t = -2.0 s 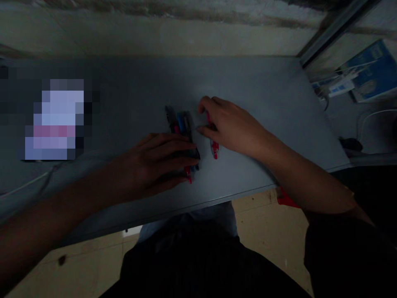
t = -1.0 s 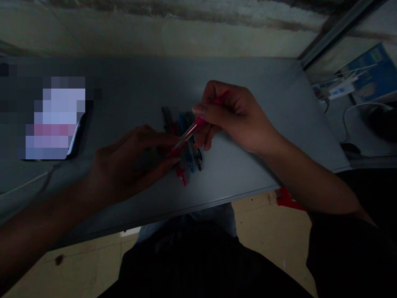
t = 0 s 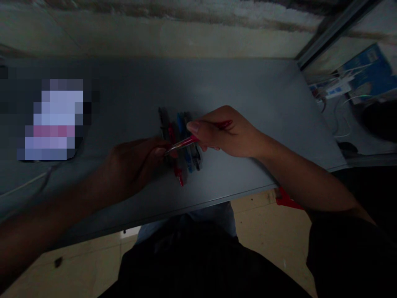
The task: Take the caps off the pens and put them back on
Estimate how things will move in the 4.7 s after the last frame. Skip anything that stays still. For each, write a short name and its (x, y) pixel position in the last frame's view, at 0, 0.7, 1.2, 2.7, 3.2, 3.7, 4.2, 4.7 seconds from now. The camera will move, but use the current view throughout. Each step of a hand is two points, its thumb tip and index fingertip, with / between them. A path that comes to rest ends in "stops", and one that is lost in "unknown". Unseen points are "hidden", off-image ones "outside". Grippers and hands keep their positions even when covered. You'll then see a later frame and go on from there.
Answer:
pink pen with clear barrel: (192, 139) (183, 132) (180, 127) (181, 122) (182, 122) (185, 114) (186, 112) (182, 117)
left hand: (161, 152)/(173, 151) (153, 139)/(163, 145) (154, 133)/(162, 144) (154, 139)/(159, 152) (157, 143)/(160, 153) (158, 144)/(164, 149) stops
right hand: (175, 132)/(211, 148) (185, 139)/(192, 135) (184, 126)/(192, 125) (196, 121)/(187, 116) (194, 114)/(193, 115) (190, 106)/(193, 97) (168, 122)/(167, 115) (189, 103)/(190, 99)

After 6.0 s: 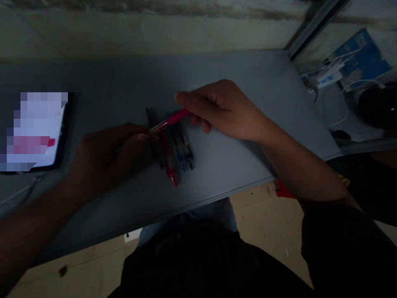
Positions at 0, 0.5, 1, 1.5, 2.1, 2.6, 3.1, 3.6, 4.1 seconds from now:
pink pen with clear barrel: (169, 122) (167, 119) (169, 124) (167, 125) (170, 137) (170, 140) (170, 140) (169, 138) (163, 133)
left hand: (142, 136)/(152, 138) (139, 132)/(148, 134) (139, 132)/(149, 135) (137, 135)/(147, 138) (168, 189)/(172, 181) (172, 194)/(172, 186) (171, 192)/(174, 185) (172, 190)/(171, 183) (168, 186)/(167, 178)
right hand: (168, 92)/(189, 119) (173, 112)/(185, 101) (174, 107)/(197, 128) (173, 114)/(203, 132) (157, 122)/(176, 126) (157, 120)/(177, 133) (154, 120)/(177, 133) (156, 124)/(177, 131) (163, 133)/(172, 137)

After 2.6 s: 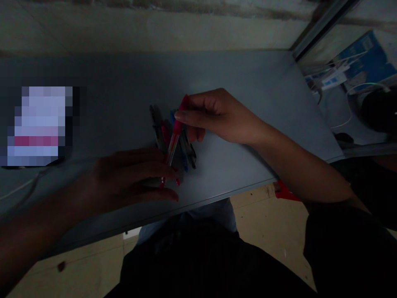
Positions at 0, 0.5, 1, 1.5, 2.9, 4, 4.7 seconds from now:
pink pen with clear barrel: (174, 138) (174, 138) (174, 136) (168, 131) (168, 133) (168, 134) (168, 136)
left hand: (175, 193)/(174, 184) (174, 190)/(177, 183) (175, 189)/(174, 182) (171, 185)/(170, 177) (170, 182)/(170, 172) (172, 182)/(174, 179) (172, 180)/(173, 178)
right hand: (163, 118)/(181, 131) (160, 118)/(181, 131) (161, 121)/(181, 129) (168, 131)/(175, 136) (168, 140)/(182, 142) (168, 141)/(182, 144) (168, 143)/(182, 146)

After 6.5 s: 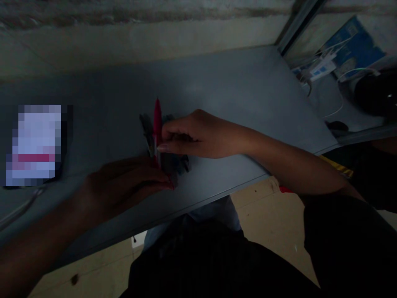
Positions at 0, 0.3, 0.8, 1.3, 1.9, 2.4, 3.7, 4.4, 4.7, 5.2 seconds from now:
pink pen with clear barrel: (158, 143) (158, 143) (157, 144) (159, 141) (184, 122) (203, 132) hidden hidden hidden (203, 131)
black pen with clear barrel: (185, 158) (185, 158) (185, 158) (185, 158) (185, 158) (185, 158) (168, 135) (169, 132) (169, 136) (173, 148)
left hand: (164, 189)/(167, 183) (163, 189)/(167, 181) (160, 183)/(169, 182) (158, 182)/(170, 180) (164, 183)/(180, 171) (166, 177)/(177, 170) (167, 175)/(170, 164) (148, 160)/(152, 145) (156, 160)/(153, 148) (150, 164)/(162, 159)
right hand: (157, 150)/(171, 153) (156, 150)/(171, 152) (156, 151)/(168, 153) (156, 149)/(174, 151) (172, 115)/(170, 106) (187, 123)/(185, 121) (171, 142)/(159, 123) (132, 131)/(175, 136) (130, 110)/(191, 148) (146, 143)/(191, 149)

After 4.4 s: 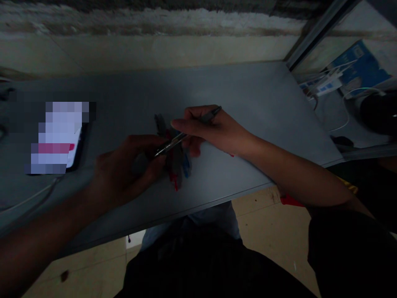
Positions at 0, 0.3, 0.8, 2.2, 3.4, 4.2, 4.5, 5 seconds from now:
black pen with clear barrel: (185, 134) (185, 138) (188, 149) (172, 128) (177, 139) (176, 130) (173, 139) (174, 147)
left hand: (161, 159)/(165, 145) (167, 159)/(165, 148) (162, 162)/(173, 159) (149, 141)/(153, 151) (161, 159)/(163, 167) (164, 157)/(163, 163) (162, 157)/(163, 162) (167, 161)/(167, 164)
right hand: (155, 131)/(189, 138) (157, 112)/(203, 150) (166, 142)/(203, 152) (181, 122)/(185, 114) (182, 134)/(190, 138) (173, 119)/(185, 107) (173, 135)/(174, 129) (167, 147)/(177, 139)

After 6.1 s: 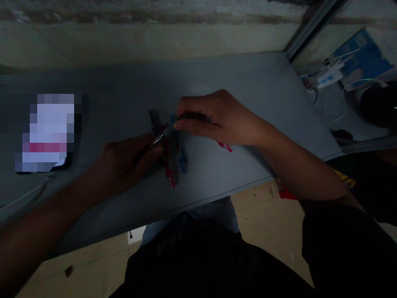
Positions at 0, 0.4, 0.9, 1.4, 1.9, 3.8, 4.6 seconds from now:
pink pen with clear barrel: (215, 135) (215, 135) (215, 135) (214, 130) (212, 130) (206, 137) (206, 137)
black pen with clear barrel: (164, 134) (161, 134) (176, 140) (170, 143) (170, 138) (172, 134) (168, 132)
left hand: (160, 151)/(154, 159) (158, 152)/(162, 139) (172, 183)/(180, 175) (170, 180)/(173, 169) (170, 180)/(173, 172) (170, 181)/(179, 176) (164, 177)/(178, 174)
right hand: (164, 126)/(185, 132) (157, 114)/(197, 133) (160, 117)/(190, 124) (198, 125)/(196, 117) (205, 121)/(198, 115) (153, 133)/(189, 138) (163, 133)/(183, 142)

